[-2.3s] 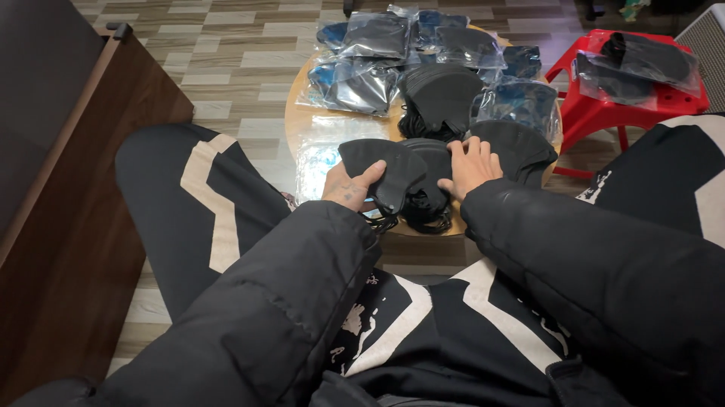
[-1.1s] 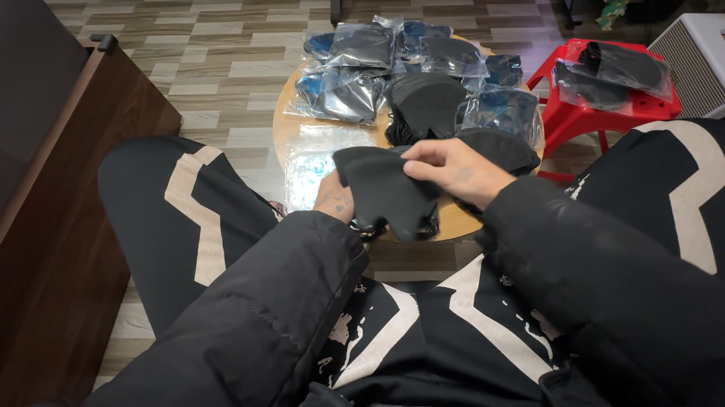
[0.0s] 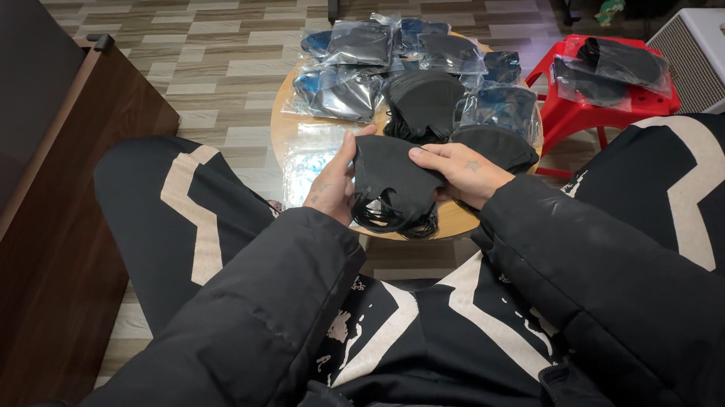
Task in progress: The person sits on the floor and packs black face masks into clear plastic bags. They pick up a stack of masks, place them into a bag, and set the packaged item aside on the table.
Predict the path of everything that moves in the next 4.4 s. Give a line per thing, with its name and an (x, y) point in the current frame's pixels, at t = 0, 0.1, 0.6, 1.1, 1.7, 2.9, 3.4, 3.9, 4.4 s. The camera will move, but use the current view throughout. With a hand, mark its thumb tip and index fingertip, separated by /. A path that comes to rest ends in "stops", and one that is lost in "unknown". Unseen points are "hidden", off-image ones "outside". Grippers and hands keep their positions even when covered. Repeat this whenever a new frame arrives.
stack of black face masks: (393, 181) (393, 182) (394, 184) (363, 175) (365, 176) (363, 172) (382, 180) (392, 184) (393, 177)
black face mask: hidden hidden hidden (412, 171) (411, 171) (436, 148) (397, 184) (397, 184) hidden
left hand: (345, 134)/(368, 128) (349, 138)/(373, 133) (389, 158)/(384, 165) (354, 166)/(342, 170) (356, 165)/(344, 170) (352, 162)/(341, 167) (382, 162)/(377, 166) (373, 143)/(374, 167) (348, 132)/(369, 126)
right hand: (409, 153)/(403, 164) (407, 153)/(400, 164) (396, 149)/(399, 164) (416, 186)/(420, 182) (422, 185)/(427, 173) (464, 125)/(461, 117) (408, 164)/(413, 158) (409, 158)/(420, 152) (408, 147)/(403, 163)

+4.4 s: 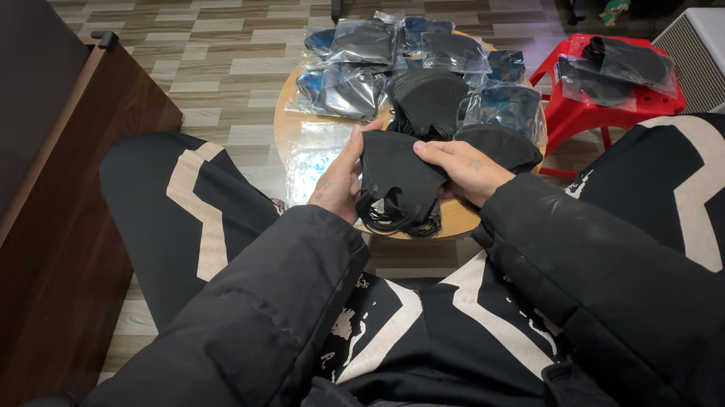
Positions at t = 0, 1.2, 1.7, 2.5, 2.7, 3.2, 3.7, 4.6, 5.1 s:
stack of black face masks: (399, 175) (411, 157) (435, 144) (436, 144) (436, 144) (435, 146) (435, 146) (454, 95) (437, 105)
clear plastic bag: (316, 163) (316, 163) (316, 163) (348, 172) (348, 169) (343, 167) (344, 158) (360, 121) (409, 152)
left hand: (355, 130)/(375, 125) (392, 159)/(384, 155) (325, 174)/(302, 165) (330, 153)/(316, 148) (328, 152)/(316, 146) (307, 156)/(305, 150) (315, 128)/(311, 125) (359, 124)/(344, 113) (400, 140)/(394, 123)
right hand: (414, 146)/(408, 162) (410, 151)/(412, 148) (440, 140)/(443, 137) (443, 140)/(448, 137) (443, 140)/(448, 137) (443, 141)/(446, 139) (443, 141)/(446, 139) (467, 90)/(458, 74) (436, 105)/(431, 104)

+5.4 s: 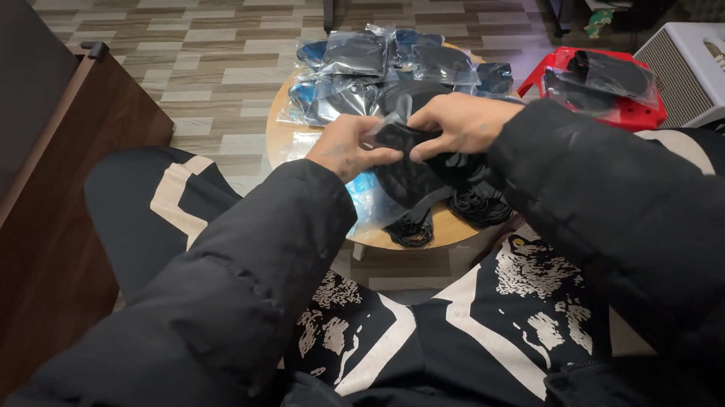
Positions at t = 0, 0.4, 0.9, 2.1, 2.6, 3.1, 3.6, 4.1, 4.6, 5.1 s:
stack of black face masks: (413, 162) (412, 177) (417, 166) (487, 107) hidden hidden hidden hidden hidden hidden
clear plastic bag: (402, 170) (412, 171) (417, 163) (487, 107) hidden hidden hidden hidden hidden hidden
left hand: (405, 159)/(399, 143) (422, 158)/(415, 111) (408, 154)/(398, 145) (462, 140)/(459, 133) (442, 176)/(434, 169) (399, 172)/(394, 170) (393, 180)/(390, 176) (391, 180)/(389, 177) (389, 188)/(384, 184) (326, 149)/(342, 187)
right hand: (413, 156)/(405, 146) (423, 175)/(411, 169) (417, 163)/(411, 158) (520, 140)/(513, 141) (672, 158)/(649, 153) (682, 143)/(664, 141) (690, 152)/(671, 151) (698, 148)/(680, 148) (684, 159)/(670, 159) (724, 68)/(709, 74)

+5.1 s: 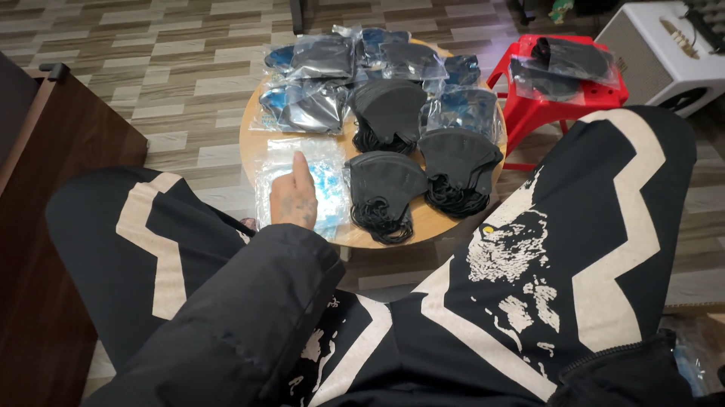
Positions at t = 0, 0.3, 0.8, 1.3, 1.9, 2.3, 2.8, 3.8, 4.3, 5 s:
black face mask: (460, 156) (460, 156) (460, 156) (460, 156) (447, 155) (455, 144) (369, 208) (350, 203) (346, 198) (351, 203)
black face mask: hidden hidden hidden hidden hidden hidden (467, 152) (456, 148) (443, 160) (374, 196)
left hand: (297, 160)/(318, 195) (303, 164)/(300, 199) (345, 193)/(338, 204) (347, 206)/(334, 196) (351, 204)/(342, 199) (354, 194)/(351, 190) (389, 165)/(386, 167) (352, 188)/(345, 187) (341, 181)/(337, 182) (342, 141)/(362, 171)
right hand: (664, 51)/(653, 57) (521, 87)/(523, 89) (441, 165)/(444, 145) (468, 157)/(479, 131) (467, 154)/(480, 131) (486, 116)/(483, 113) (395, 174)/(391, 176) (478, 144)/(488, 132) (468, 130)/(460, 129) (397, 175)/(404, 174)

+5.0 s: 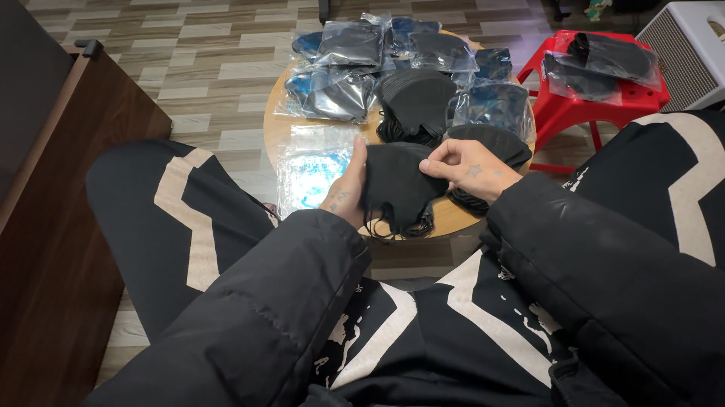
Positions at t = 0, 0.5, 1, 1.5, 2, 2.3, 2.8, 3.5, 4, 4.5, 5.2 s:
black face mask: (391, 183) (399, 176) (399, 179) (380, 185) (381, 188) (381, 186) (377, 177) (394, 182) (397, 179) (373, 186) (381, 189)
black face mask: (496, 145) (496, 145) (496, 145) (496, 145) (470, 147) (479, 143) (395, 184) (396, 183) (393, 178) hidden hidden
left hand: (374, 125)/(389, 159) (361, 137)/(381, 127) (383, 145)/(393, 153) (364, 169)/(361, 180) (364, 170)/(362, 183) (366, 169)/(361, 182) (373, 156)/(372, 170) (386, 146)/(382, 165) (353, 133)/(375, 129) (358, 164)/(351, 180) (365, 168)/(360, 181)
right hand: (422, 166)/(428, 165) (424, 156)/(419, 165) (418, 154)/(415, 164) (486, 151)/(496, 131) (497, 142)/(505, 129) (510, 128)/(508, 124) (423, 162)/(421, 162) (415, 157)/(413, 162) (415, 151)/(407, 166) (469, 147)/(472, 144) (496, 139)/(501, 124)

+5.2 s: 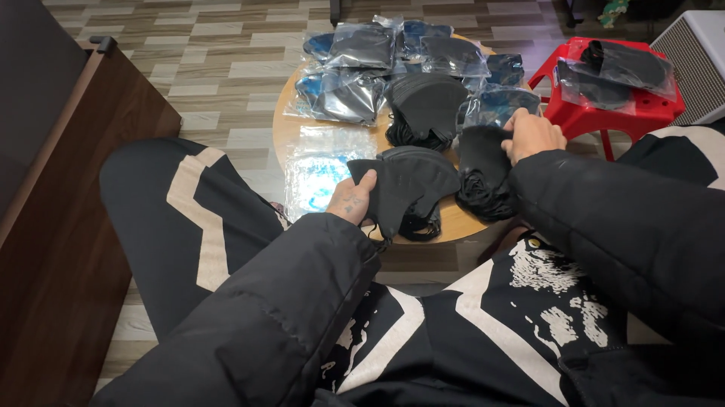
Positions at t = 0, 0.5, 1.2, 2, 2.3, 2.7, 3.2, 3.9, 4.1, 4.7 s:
black face mask: (390, 192) (388, 181) (403, 188) (409, 185) (409, 183) (381, 189) (390, 190) (391, 182) (391, 184) (403, 188)
black face mask: (485, 151) (495, 166) (425, 204) (420, 192) (420, 183) hidden hidden hidden hidden hidden
black face mask: hidden hidden (499, 155) (499, 155) (499, 155) (499, 155) (499, 155) (475, 157) (417, 186) (417, 187)
left hand: (375, 171)/(368, 184) (375, 160)/(373, 173) (391, 147)/(400, 174) (367, 139)/(392, 135) (376, 132)/(401, 131) (368, 172)/(363, 184) (374, 172)/(372, 185) (374, 165)/(370, 176) (390, 162)/(388, 171) (403, 151)/(397, 174)
right hand: (506, 145)/(512, 131) (497, 135)/(493, 134) (426, 173)/(436, 164) (424, 154)/(423, 175) (420, 150)/(418, 168) (477, 151)/(481, 145) (502, 161)/(519, 137) (490, 148)/(486, 142) (426, 169)/(421, 172) (429, 170)/(437, 163)

